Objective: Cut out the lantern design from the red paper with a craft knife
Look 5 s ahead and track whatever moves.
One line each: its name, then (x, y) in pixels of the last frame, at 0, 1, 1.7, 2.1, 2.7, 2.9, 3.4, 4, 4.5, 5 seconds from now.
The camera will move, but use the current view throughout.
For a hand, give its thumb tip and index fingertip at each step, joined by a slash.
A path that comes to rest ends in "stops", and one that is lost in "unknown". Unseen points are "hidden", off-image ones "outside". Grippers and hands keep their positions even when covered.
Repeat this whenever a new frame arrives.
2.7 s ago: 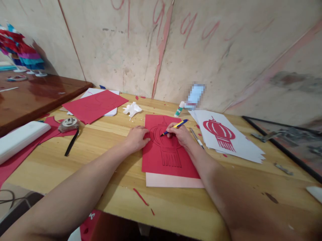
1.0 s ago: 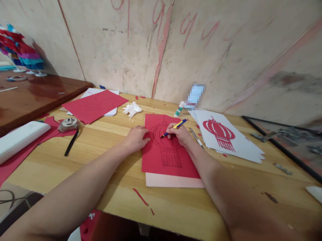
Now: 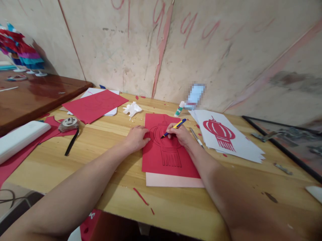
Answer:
blue and yellow craft knife: (175, 128) (174, 128) (174, 128) (183, 121) (184, 126) (181, 131) (178, 132) stops
right hand: (167, 131)/(168, 132) (168, 131)/(168, 132) (168, 131)/(169, 132) (175, 121)/(178, 120) (174, 127)/(176, 127) (170, 132)/(172, 132) (169, 134)/(171, 134) stops

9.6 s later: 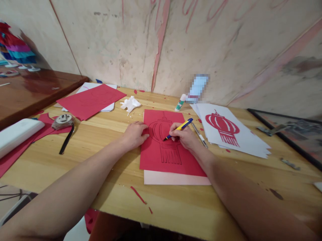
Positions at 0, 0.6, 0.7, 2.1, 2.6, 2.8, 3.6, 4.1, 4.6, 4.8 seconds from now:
blue and yellow craft knife: (179, 129) (179, 129) (179, 129) (181, 123) stops
right hand: (170, 133)/(173, 133) (171, 133)/(173, 133) (171, 133)/(173, 133) (175, 122)/(173, 120) (174, 120)/(175, 122) (175, 120)/(175, 122) stops

